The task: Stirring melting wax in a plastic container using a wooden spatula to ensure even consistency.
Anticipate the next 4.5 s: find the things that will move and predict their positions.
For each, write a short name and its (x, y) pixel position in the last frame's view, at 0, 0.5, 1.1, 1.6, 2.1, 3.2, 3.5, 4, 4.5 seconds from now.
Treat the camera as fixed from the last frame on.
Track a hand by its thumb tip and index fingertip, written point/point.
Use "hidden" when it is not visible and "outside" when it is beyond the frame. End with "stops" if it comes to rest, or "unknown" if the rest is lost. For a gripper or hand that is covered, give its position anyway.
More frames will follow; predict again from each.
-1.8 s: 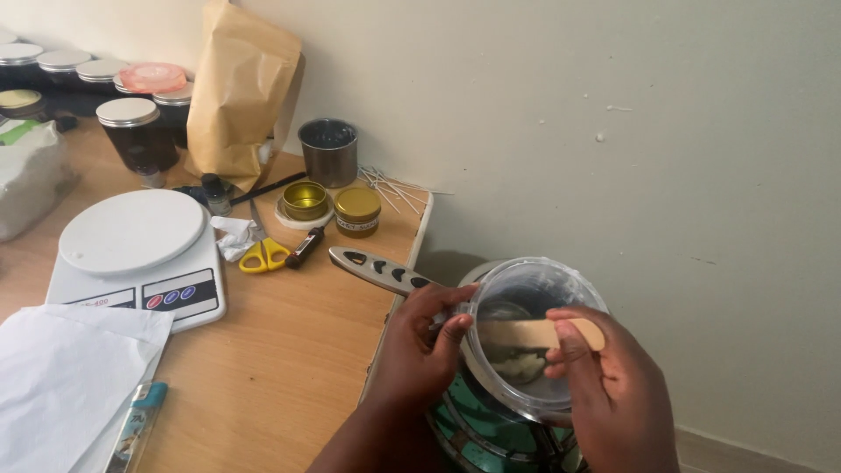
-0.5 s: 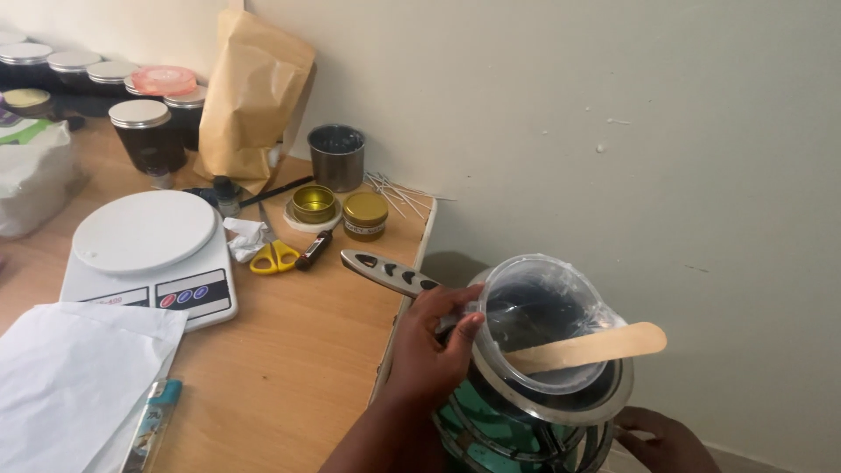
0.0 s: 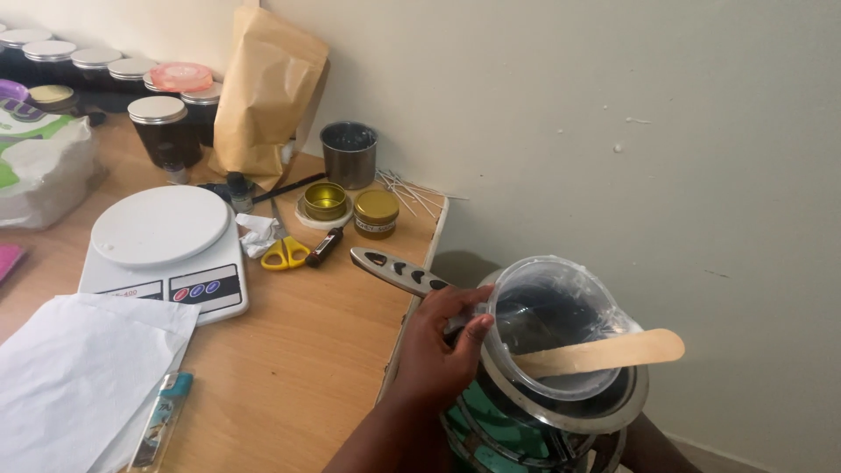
wooden spatula: (599, 355) (599, 355) (599, 355) (585, 365) (561, 356) (570, 338) (576, 360) (565, 344) (597, 344)

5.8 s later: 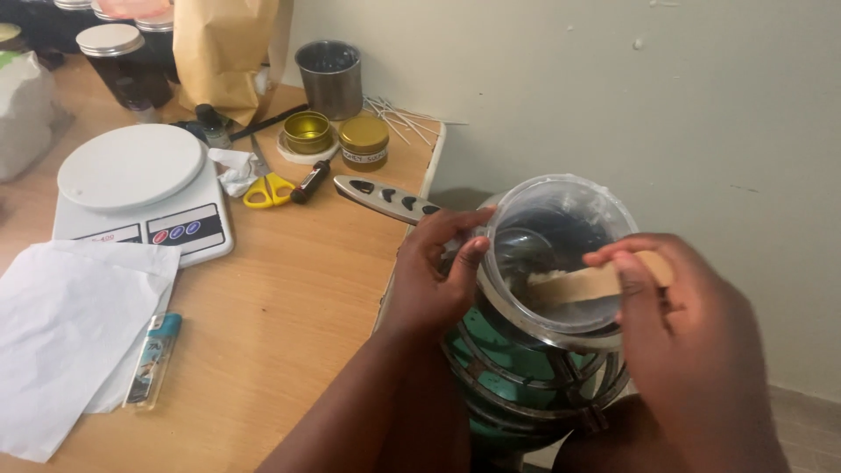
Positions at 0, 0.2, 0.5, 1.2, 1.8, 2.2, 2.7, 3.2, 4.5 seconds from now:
wooden spatula: (599, 281) (629, 253) (585, 273) (577, 268) (622, 252) (619, 262) (615, 270) (632, 261) (616, 263)
right hand: (626, 259)/(598, 262) (663, 247)/(634, 245) (617, 256)/(594, 253) (611, 249)/(585, 253) (660, 248)/(635, 235) (658, 244)/(628, 245) (655, 248)/(627, 252) (684, 243)/(657, 244) (650, 246)/(623, 245)

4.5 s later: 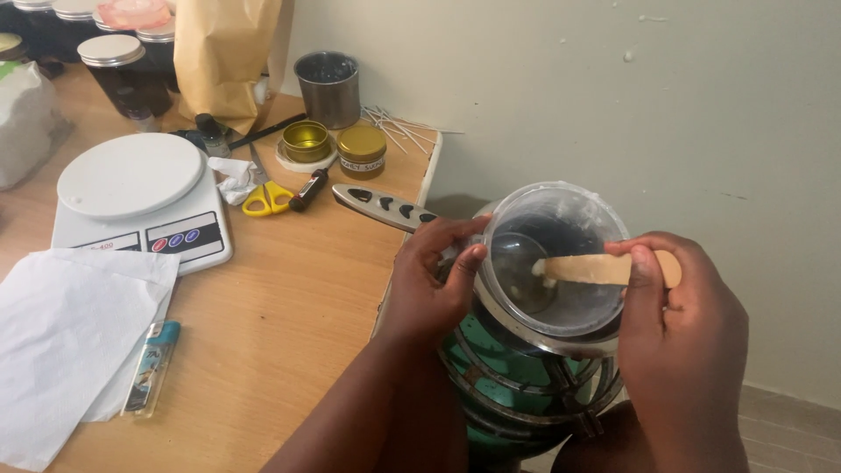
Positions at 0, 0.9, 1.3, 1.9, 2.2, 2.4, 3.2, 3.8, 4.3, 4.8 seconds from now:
wooden spatula: (610, 269) (608, 272) (613, 271) (614, 278) (618, 272) (612, 274) (615, 273) (609, 283) (571, 264) (618, 281)
right hand: (642, 253)/(616, 252) (649, 252)/(622, 257) (654, 253)/(628, 255) (654, 255)/(627, 259) (662, 254)/(635, 255) (652, 254)/(624, 259) (660, 254)/(632, 257) (646, 260)/(624, 267) (607, 255)/(580, 252) (653, 257)/(628, 264)

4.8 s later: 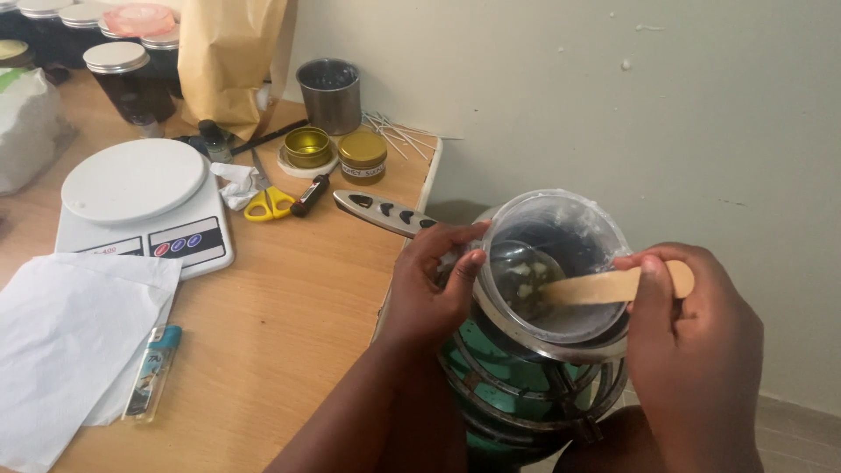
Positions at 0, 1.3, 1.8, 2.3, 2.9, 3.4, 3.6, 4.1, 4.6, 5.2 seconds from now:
wooden spatula: (615, 286) (620, 273) (626, 280) (613, 293) (631, 284) (617, 290) (591, 277) (596, 275) (625, 277) (621, 293)
right hand: (649, 263)/(624, 269) (656, 261)/(634, 255) (662, 262)/(643, 259) (644, 270)/(629, 266) (658, 263)/(658, 248) (638, 270)/(641, 242) (615, 270)/(624, 237) (620, 270)/(607, 254) (653, 265)/(644, 254) (656, 272)/(647, 256)

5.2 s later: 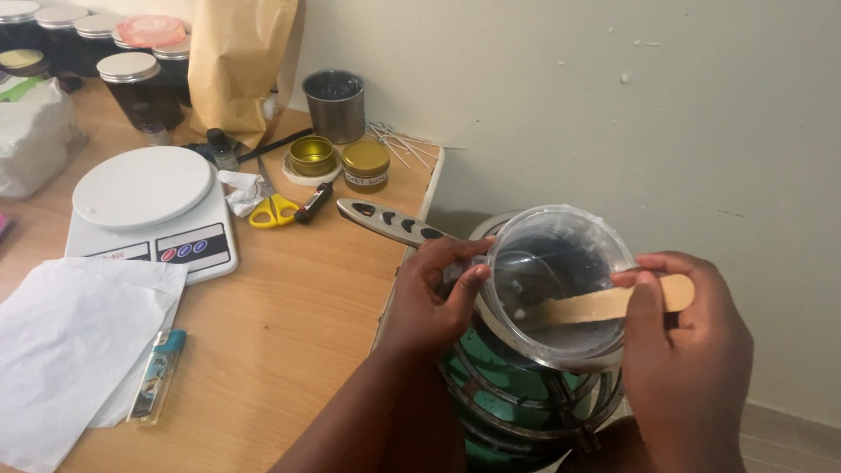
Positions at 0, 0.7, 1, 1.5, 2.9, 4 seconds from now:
wooden spatula: (615, 302) (606, 302) (635, 302) (613, 297) (637, 301) (612, 298)
left hand: (489, 267)/(492, 245) (488, 266)/(492, 244) (488, 266)/(493, 245) (486, 265)/(492, 244) (486, 265)/(491, 240) (481, 263)/(472, 214)
right hand: (649, 282)/(641, 266) (638, 278)/(633, 260) (676, 280)/(668, 266) (648, 276)/(643, 260) (674, 279)/(661, 268) (643, 278)/(635, 268)

